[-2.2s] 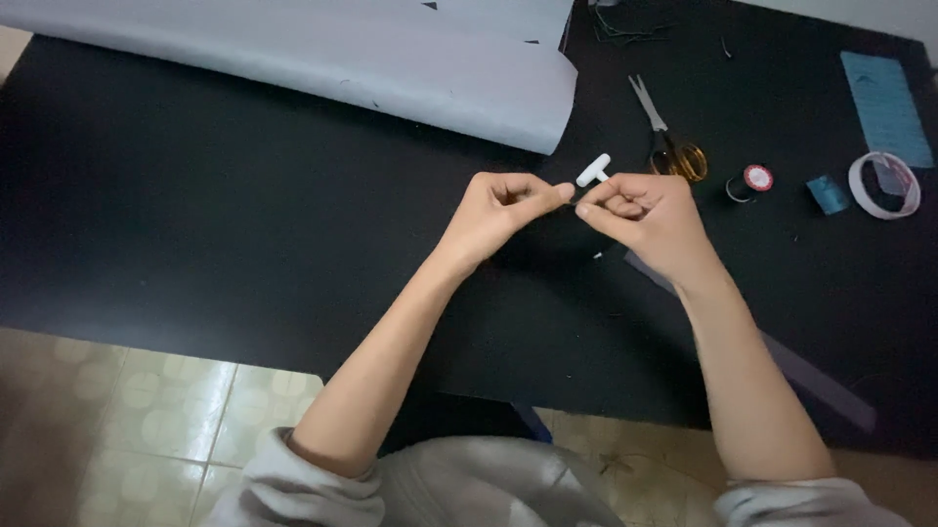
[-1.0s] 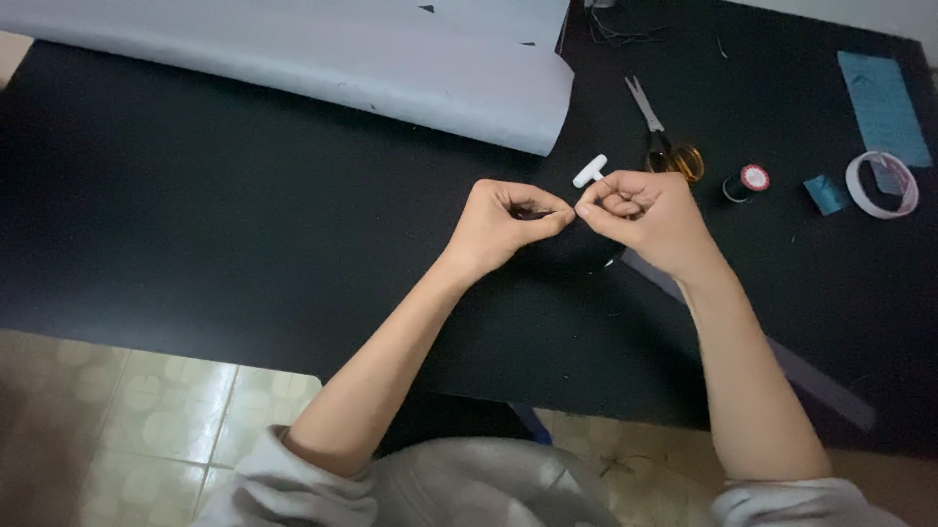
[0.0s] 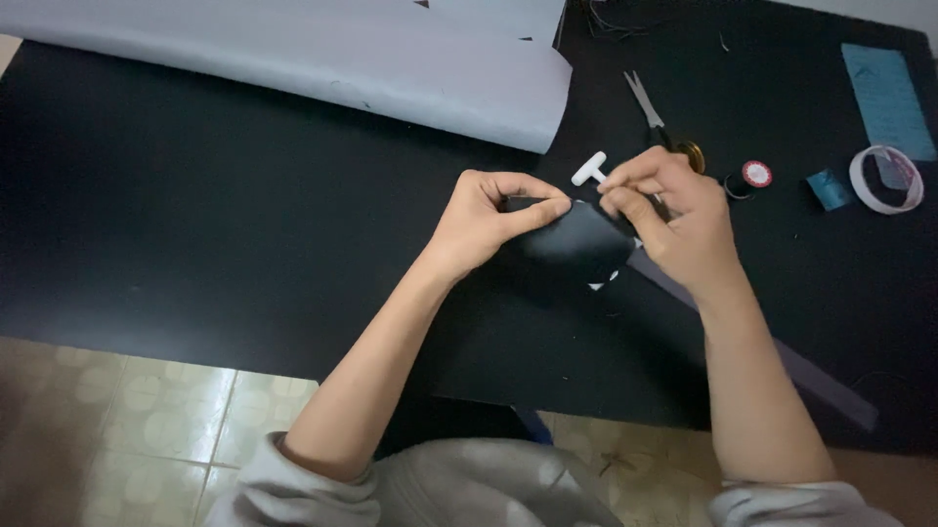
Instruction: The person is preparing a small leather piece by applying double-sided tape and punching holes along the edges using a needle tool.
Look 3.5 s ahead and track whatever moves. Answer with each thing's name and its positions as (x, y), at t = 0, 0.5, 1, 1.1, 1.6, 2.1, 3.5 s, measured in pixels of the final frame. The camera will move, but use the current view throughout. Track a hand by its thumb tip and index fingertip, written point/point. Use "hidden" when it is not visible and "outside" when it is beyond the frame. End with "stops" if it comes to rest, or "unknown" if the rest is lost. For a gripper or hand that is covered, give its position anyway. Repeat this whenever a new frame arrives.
right hand: (611, 186)/(601, 183) (606, 186)/(597, 197) (617, 194)/(591, 203) (614, 197)/(586, 203) (615, 197)/(584, 202) (600, 204)/(580, 201) (590, 192)/(594, 205)

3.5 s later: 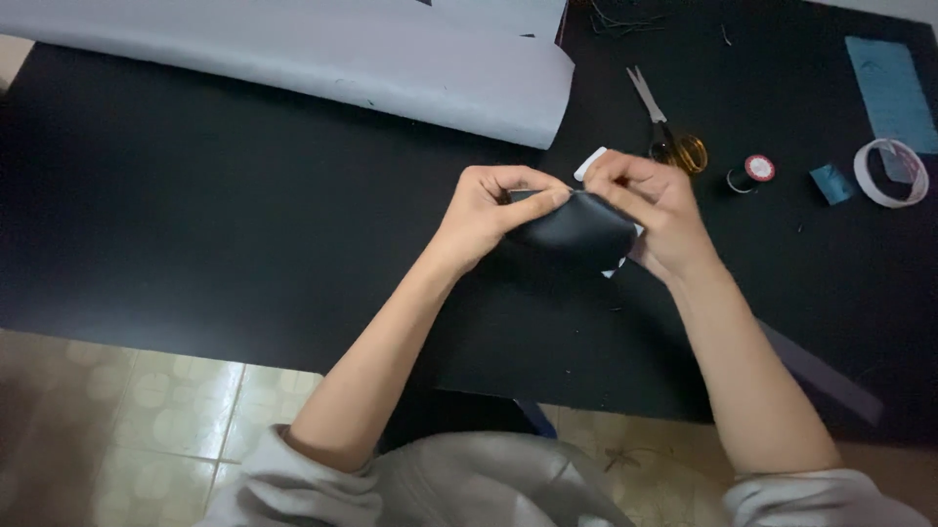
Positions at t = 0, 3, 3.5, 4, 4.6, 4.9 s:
small black leather piece: (575, 228) (510, 140) (554, 191) (547, 201) (548, 198) (549, 190)
left hand: (565, 197)/(570, 185) (513, 139)/(508, 132) (535, 165)/(544, 162) (551, 169)/(556, 166) (561, 186)/(562, 171) (559, 178)/(563, 159)

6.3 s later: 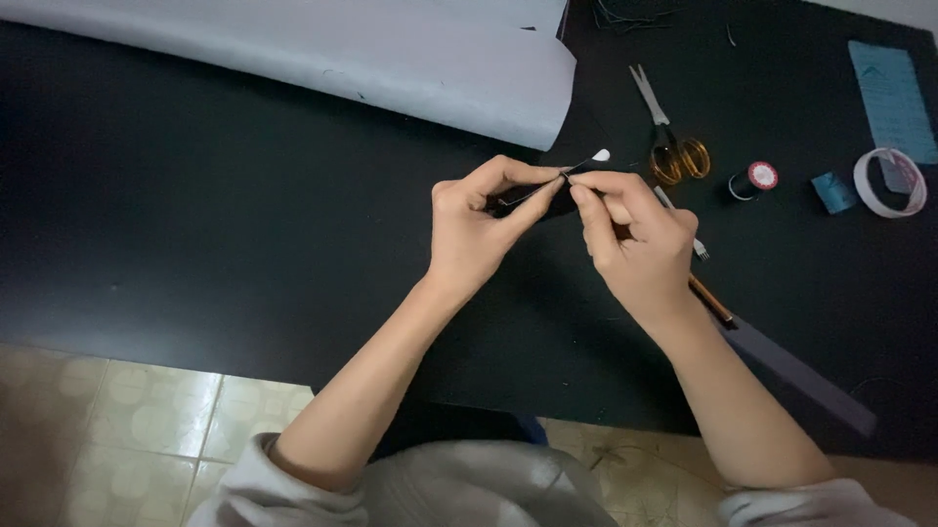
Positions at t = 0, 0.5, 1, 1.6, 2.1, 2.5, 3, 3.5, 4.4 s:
small black leather piece: (553, 192) (561, 194) (558, 193) (557, 216) (562, 236) (566, 239) (562, 246) (563, 233) (554, 205)
thin sewing needle: (566, 179) (573, 186) (571, 183) (561, 164) (574, 201) hidden hidden hidden hidden
left hand: (563, 188)/(564, 167) (570, 203)/(572, 195) (562, 182)/(561, 165) (567, 193)/(567, 177) (571, 208)/(574, 187) (569, 209)/(572, 184) (558, 210)/(566, 199) (560, 195)/(562, 174) (549, 162)/(547, 142)
right hand: (579, 185)/(572, 180) (588, 184)/(573, 205) (594, 190)/(614, 138) (567, 191)/(572, 184) (587, 180)/(574, 190) (735, 106)/(718, 109) outside outside (602, 221)/(628, 258)

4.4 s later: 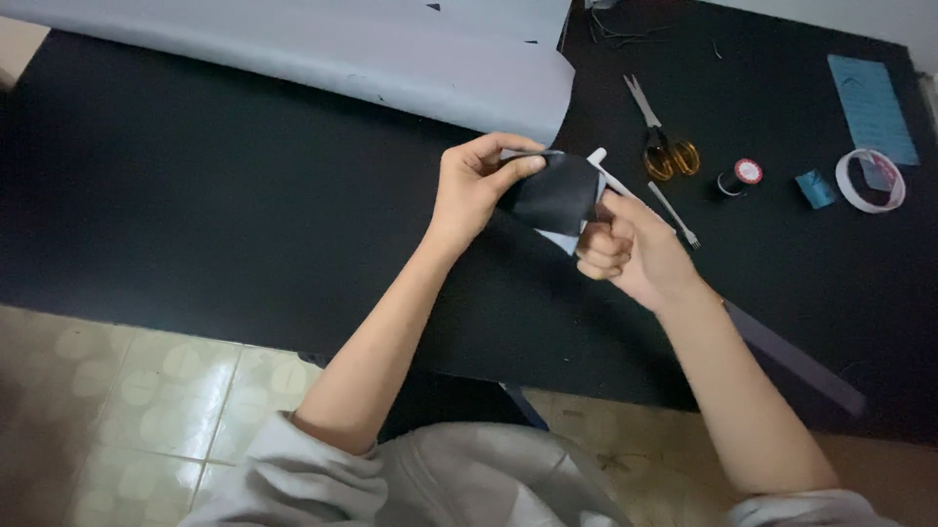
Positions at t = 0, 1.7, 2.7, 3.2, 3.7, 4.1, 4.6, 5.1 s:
small black leather piece: (550, 196) (543, 257) (548, 241) (553, 226) (549, 224) (548, 216) (550, 211) (549, 203)
left hand: (545, 157)/(543, 139) (553, 230)/(559, 214) (557, 217)/(562, 199) (561, 199)/(565, 185) (558, 198)/(562, 187) (554, 190)/(569, 183) (536, 184)/(560, 180) (540, 171)/(545, 155)

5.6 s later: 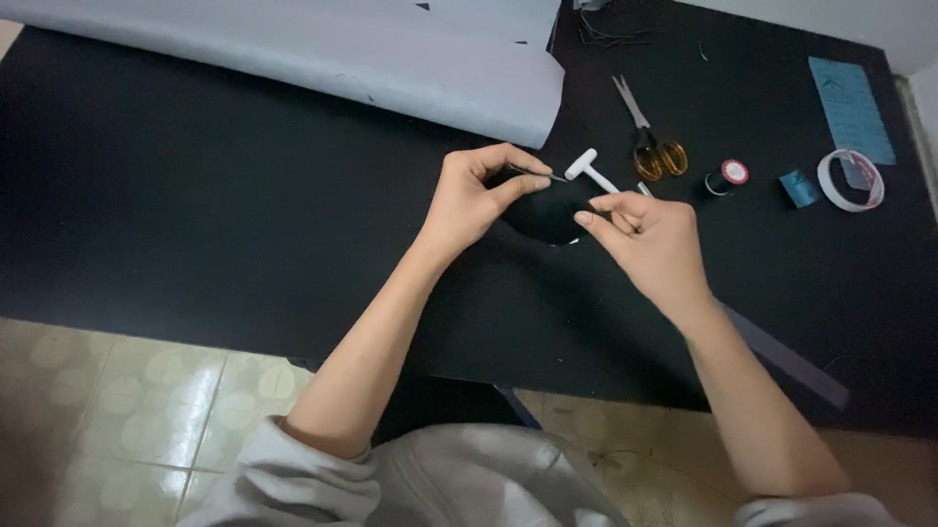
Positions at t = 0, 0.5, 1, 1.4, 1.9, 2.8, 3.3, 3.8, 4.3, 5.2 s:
small black leather piece: (545, 208) (547, 227) (554, 227) (557, 230) (567, 236) (556, 212) (544, 225) (548, 223) (557, 195) (567, 179)
left hand: (549, 179)/(553, 164) (549, 190)/(553, 183) (559, 196)/(560, 175) (561, 200)/(562, 177) (557, 206)/(568, 192) (547, 185)/(556, 161) (557, 200)/(564, 179) (555, 202)/(564, 185) (550, 179)/(563, 177) (527, 163)/(533, 131)
right hand: (586, 217)/(587, 209) (678, 174)/(656, 157) (594, 199)/(577, 188) (630, 165)/(617, 168) (693, 128)/(681, 125) (650, 157)/(648, 155) (591, 229)/(586, 218) (583, 230)/(581, 219) (579, 201)/(581, 163) (624, 177)/(592, 174)

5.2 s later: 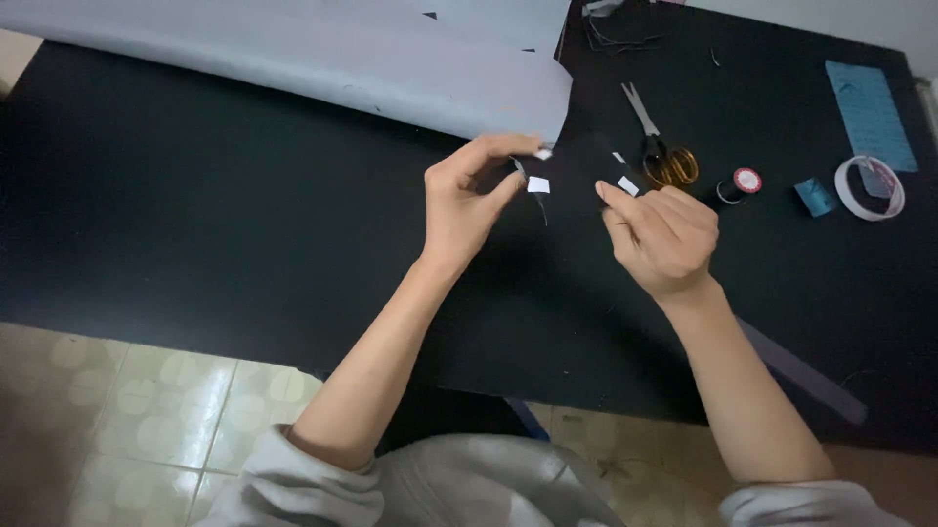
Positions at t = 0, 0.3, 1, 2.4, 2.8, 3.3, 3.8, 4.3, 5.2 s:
small black leather piece: (575, 190) (581, 199) (574, 208) (564, 228) (566, 234) (569, 222) (564, 235) stops
left hand: (534, 174)/(540, 143) (542, 185)/(557, 177) (563, 202)/(559, 178) (558, 183)/(566, 185) (575, 205)/(577, 200) (568, 199)/(576, 191) (566, 210)/(573, 201) stops
right hand: (632, 188)/(599, 185) (640, 182)/(614, 177) (595, 201)/(595, 196) (589, 193)/(583, 198) (584, 205)/(581, 209) (823, 103)/(790, 76) (802, 127)/(790, 119) (614, 190)/(595, 204) (616, 185)/(595, 201)

